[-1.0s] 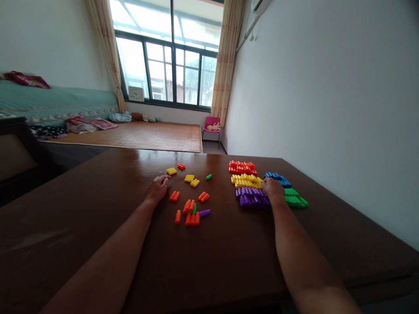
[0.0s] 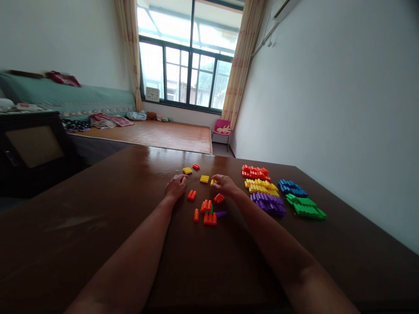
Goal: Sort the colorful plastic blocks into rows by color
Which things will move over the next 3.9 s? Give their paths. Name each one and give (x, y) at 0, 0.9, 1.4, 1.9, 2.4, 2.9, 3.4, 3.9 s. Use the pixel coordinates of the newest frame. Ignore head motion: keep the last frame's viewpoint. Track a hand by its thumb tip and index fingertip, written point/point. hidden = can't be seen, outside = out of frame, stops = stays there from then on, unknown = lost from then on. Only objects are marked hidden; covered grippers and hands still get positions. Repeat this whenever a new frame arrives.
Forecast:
yellow two-peg block: (214, 182) (271, 189) hidden hidden hidden hidden hidden hidden
yellow three-peg block: (204, 179) (204, 179) (204, 179) (204, 179) (259, 173) (274, 188) (275, 189) hidden
right hand: (215, 185)/(214, 180) (272, 192)/(271, 188) (253, 180)/(248, 176) (204, 179)/(205, 176) (259, 175)/(260, 173) (278, 187)/(278, 188) (280, 187)/(280, 191) (258, 180)/(255, 178)

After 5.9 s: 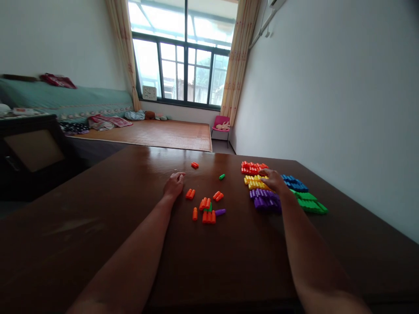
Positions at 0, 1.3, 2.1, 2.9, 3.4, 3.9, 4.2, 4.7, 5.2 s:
orange two-peg block: (218, 195) (271, 169) hidden hidden hidden hidden hidden hidden hidden
orange three-peg block: (205, 203) (205, 203) (205, 203) (248, 165) (244, 165) hidden hidden hidden hidden
orange two-peg block: (190, 194) (190, 194) (190, 194) (190, 194) (190, 194) (193, 194) (237, 167) (254, 164) hidden
right hand: (255, 178)/(251, 173) (269, 171)/(273, 172) (211, 191)/(209, 188) (244, 164)/(245, 163) (237, 164)/(238, 160) (193, 198)/(188, 195) (236, 171)/(232, 166) (246, 161)/(247, 158) (212, 229)/(206, 216)

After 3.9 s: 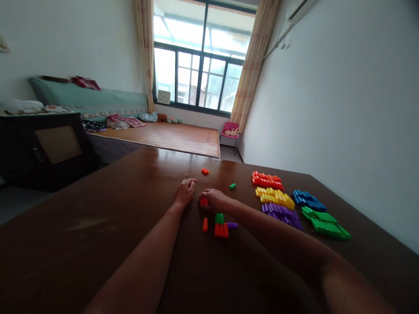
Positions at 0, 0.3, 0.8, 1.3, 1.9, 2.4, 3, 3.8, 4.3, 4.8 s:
orange two-peg block: (204, 201) (249, 177) (268, 175) hidden hidden hidden hidden hidden hidden hidden
orange three-peg block: (221, 230) (221, 230) (221, 230) (220, 229) (225, 213) (263, 180) (278, 177) hidden hidden hidden
green two-peg block: (219, 218) (219, 218) (219, 218) (219, 218) (217, 208) (214, 200) stops
purple single-peg block: (232, 225) (232, 225) (232, 225) (232, 225) (232, 225) (232, 225) (232, 225) (232, 210) (291, 200) (298, 222)
left hand: (193, 182)/(196, 181) (193, 182)/(196, 182) (194, 183)/(197, 183) (194, 183)/(197, 183) (217, 214)/(220, 207) (215, 204)/(216, 199) (213, 203)/(216, 197) (206, 191)/(210, 189) stops
right hand: (204, 206)/(198, 203) (248, 181)/(244, 176) (260, 172)/(260, 168) (224, 243)/(218, 227) (227, 220)/(224, 212) (259, 183)/(261, 179) (272, 176)/(276, 178) (242, 213)/(231, 212) (289, 202)/(290, 200) (294, 217)/(299, 220)

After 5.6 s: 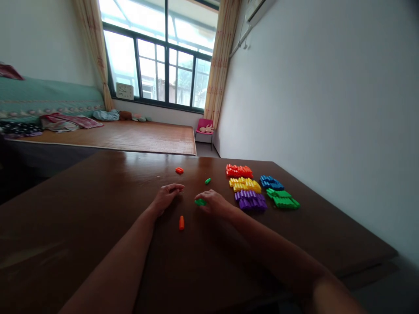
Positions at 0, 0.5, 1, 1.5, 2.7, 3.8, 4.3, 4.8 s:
green two-peg block: (200, 202) (284, 196) hidden hidden hidden hidden hidden hidden
right hand: (201, 206)/(194, 201) (284, 198)/(285, 193) (229, 189)/(226, 184) (207, 189)/(202, 190) (193, 218)/(192, 214) (222, 177)/(223, 176) (172, 176)/(173, 172) unknown

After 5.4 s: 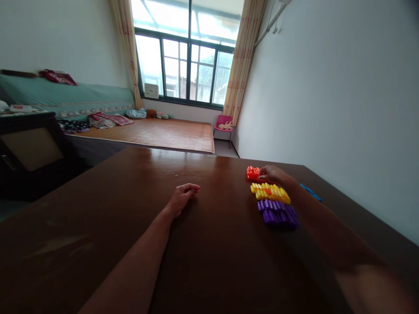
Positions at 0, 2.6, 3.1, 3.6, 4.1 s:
bunch of green blocks: (323, 217) (323, 217) (323, 217) (323, 217) (309, 211)
left hand: (198, 190)/(199, 189) (197, 195)/(200, 195) (197, 198)/(201, 198) (203, 194)/(204, 193) (286, 234)/(284, 203)

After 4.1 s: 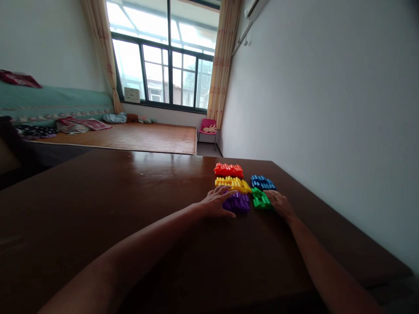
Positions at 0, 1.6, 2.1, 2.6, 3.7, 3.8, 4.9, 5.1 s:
bunch of purple blocks: (236, 202) (132, 203) (130, 201) (134, 202) (108, 221) stops
bunch of green blocks: (261, 199) (115, 238) stops
bunch of yellow blocks: (232, 184) (227, 186) (237, 187) hidden (159, 217) (167, 221) stops
bunch of blue blocks: (263, 183) (263, 183) (264, 185) hidden (145, 198) (149, 198) stops
bunch of orange blocks: (228, 170) (228, 170) (228, 170) (228, 170) (228, 170) (228, 170) (217, 173) (204, 179)
left hand: (234, 219)/(237, 192) (134, 179)/(140, 178) (137, 178)/(141, 179) (140, 180)/(145, 180) (124, 176)/(133, 177) (120, 175)/(131, 177) (126, 176)/(132, 178) (127, 177)/(134, 179)
right hand: (266, 193)/(263, 193) (205, 168)/(202, 166) (264, 174)/(265, 173) unknown

